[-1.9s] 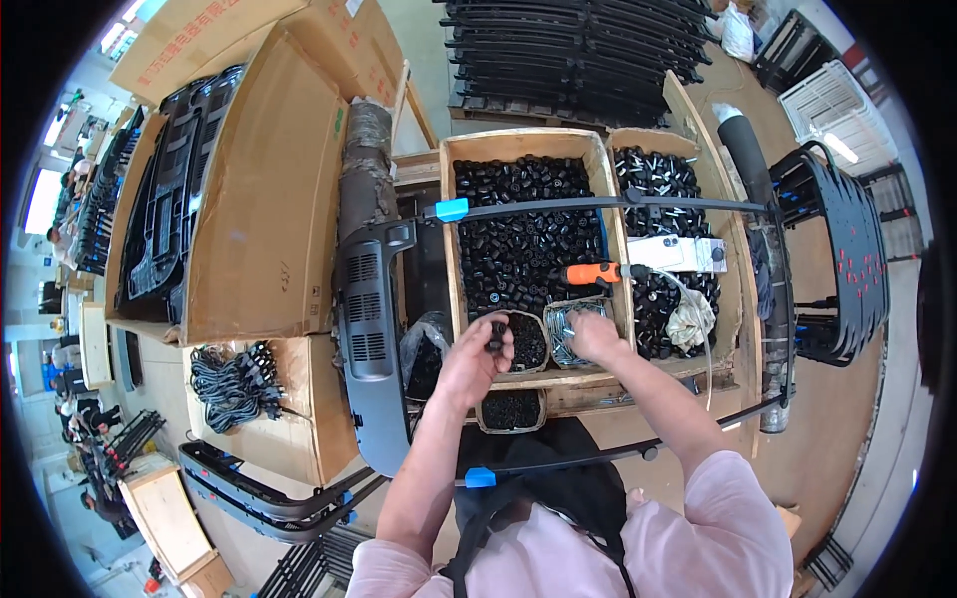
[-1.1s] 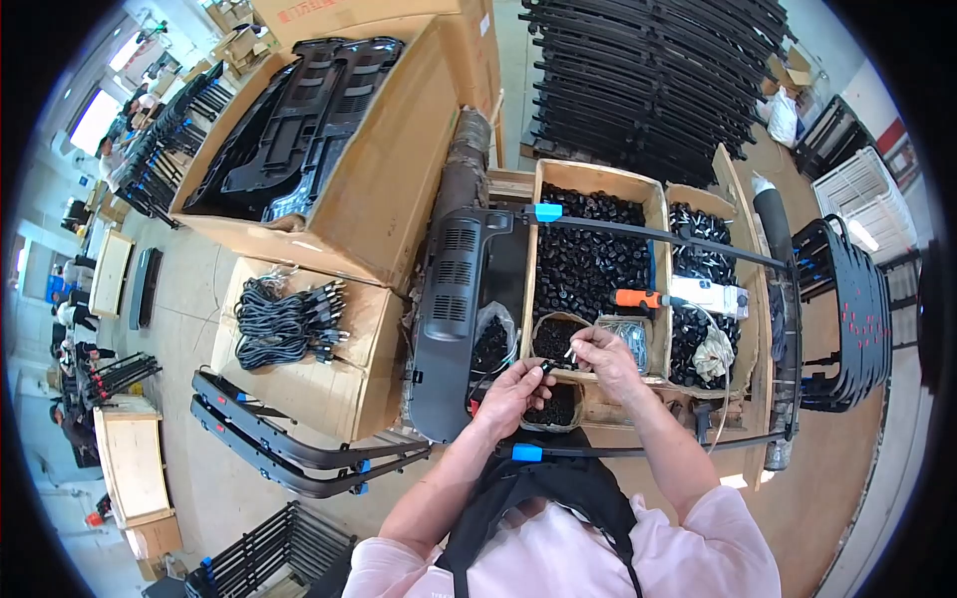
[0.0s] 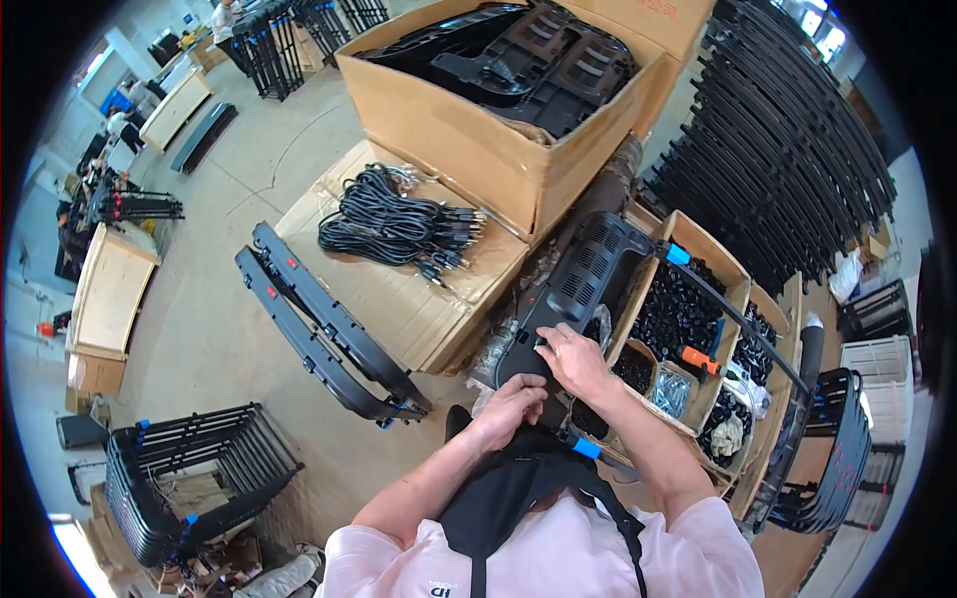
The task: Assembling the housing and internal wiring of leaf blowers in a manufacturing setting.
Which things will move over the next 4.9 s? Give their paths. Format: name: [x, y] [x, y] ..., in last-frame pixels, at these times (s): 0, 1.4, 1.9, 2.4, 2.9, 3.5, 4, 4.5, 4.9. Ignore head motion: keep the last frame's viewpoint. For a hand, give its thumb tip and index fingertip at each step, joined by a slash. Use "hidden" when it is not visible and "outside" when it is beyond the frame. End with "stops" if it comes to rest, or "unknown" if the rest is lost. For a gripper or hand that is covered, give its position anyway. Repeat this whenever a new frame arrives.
left hand: [536, 383]/[545, 387] [572, 332]/[585, 339] [566, 317]/[582, 329] [580, 337]/[591, 346] [606, 359]/[612, 368] [628, 341]/[624, 348] [620, 344]/[630, 353] [630, 348]/[636, 355] [632, 349]/[638, 356]
right hand: [543, 351]/[544, 334] [583, 334]/[584, 323] [582, 249]/[583, 239] [578, 251]/[573, 236] [626, 380]/[621, 375] [628, 376]/[626, 372] [666, 373]/[662, 370] [663, 386]/[662, 384] [657, 387]/[656, 384]

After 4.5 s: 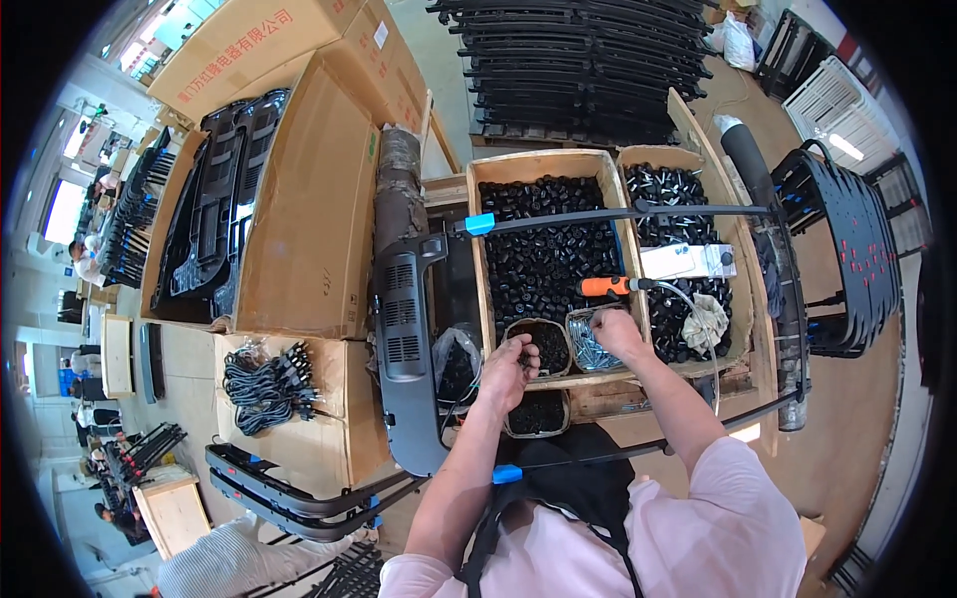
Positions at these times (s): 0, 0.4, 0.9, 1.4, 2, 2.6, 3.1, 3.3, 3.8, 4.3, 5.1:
orange pneumatic screwdriver: [606, 286] [606, 286] [606, 286] [596, 271] [584, 278] [475, 333] [428, 320] [413, 313] [386, 267] [380, 262] [369, 266]
handful of small black screws: [525, 357] [533, 354] [548, 345] hidden hidden [460, 339] [431, 334] [424, 330] hidden hidden hidden
left hand: [516, 337]/[529, 337] [522, 334]/[536, 333] [530, 324]/[549, 330] [530, 353]/[544, 358] [488, 337]/[501, 340] [439, 318]/[451, 317] [409, 317]/[420, 309] [403, 314]/[413, 305] [435, 322]/[449, 318] [438, 327]/[449, 321] [406, 317]/[418, 312]
right hand: [596, 329]/[596, 325] [591, 333]/[591, 328] [582, 331]/[582, 324] [584, 276]/[600, 256] [567, 288]/[574, 261] [466, 347]/[471, 298] [421, 336]/[425, 286] [404, 331]/[407, 282] [373, 283]/[379, 247] [370, 282]/[371, 249] [365, 288]/[363, 256]

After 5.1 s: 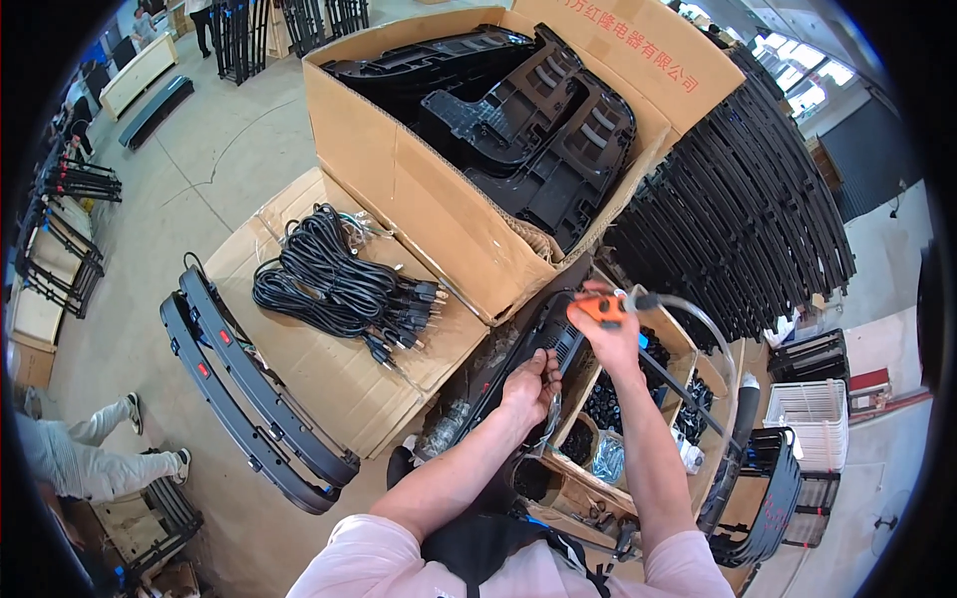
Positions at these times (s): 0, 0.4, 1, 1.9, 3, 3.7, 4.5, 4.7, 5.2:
orange pneumatic screwdriver: [601, 309] [612, 330] [629, 366] [597, 326] [606, 450] [571, 439] [537, 424] [552, 435] [574, 468]
handful of small black screws: hidden [545, 371] [545, 378] hidden [516, 437] hidden hidden hidden [487, 455]
left hand: [538, 349]/[552, 355] [536, 346]/[550, 350] [538, 352]/[553, 351] [557, 407]/[569, 415] [510, 406]/[527, 413] [511, 440]/[529, 441] [503, 454]/[516, 461] [495, 445]/[507, 451] [483, 432]/[494, 439]

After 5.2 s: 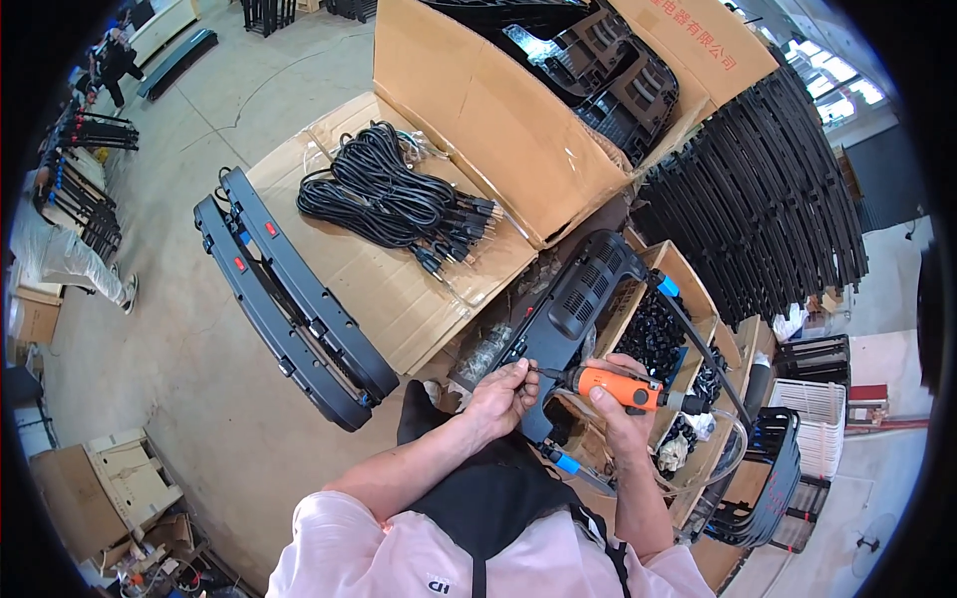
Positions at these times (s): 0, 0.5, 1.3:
orange pneumatic screwdriver: [621, 389] [596, 387] [568, 369]
left hand: [521, 359]/[531, 367] [514, 361]/[531, 362] [530, 385]/[548, 387]
right hand: [593, 392]/[612, 359] [567, 391]/[586, 358] [541, 378]/[558, 345]

